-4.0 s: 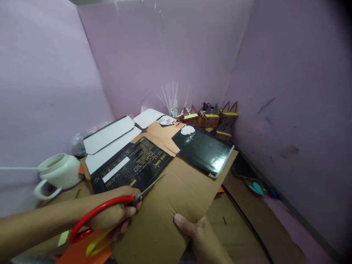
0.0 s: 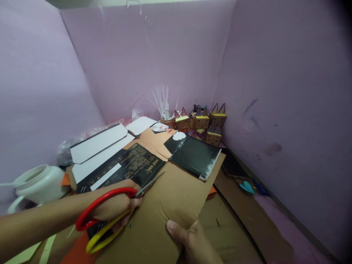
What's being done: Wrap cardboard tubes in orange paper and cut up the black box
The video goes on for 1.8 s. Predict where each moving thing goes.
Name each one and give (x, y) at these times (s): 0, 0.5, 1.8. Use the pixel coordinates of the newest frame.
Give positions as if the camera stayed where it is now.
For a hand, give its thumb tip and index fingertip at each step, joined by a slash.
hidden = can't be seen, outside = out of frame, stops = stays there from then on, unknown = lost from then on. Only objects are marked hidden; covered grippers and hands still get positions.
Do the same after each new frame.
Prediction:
scissors with red and yellow handles: (121, 205) (119, 212) (124, 200)
left hand: (141, 205)/(135, 207) (145, 206)/(133, 215) (142, 205)/(141, 202)
right hand: (171, 224)/(168, 196) (182, 210)/(176, 188) (182, 198)/(179, 184)

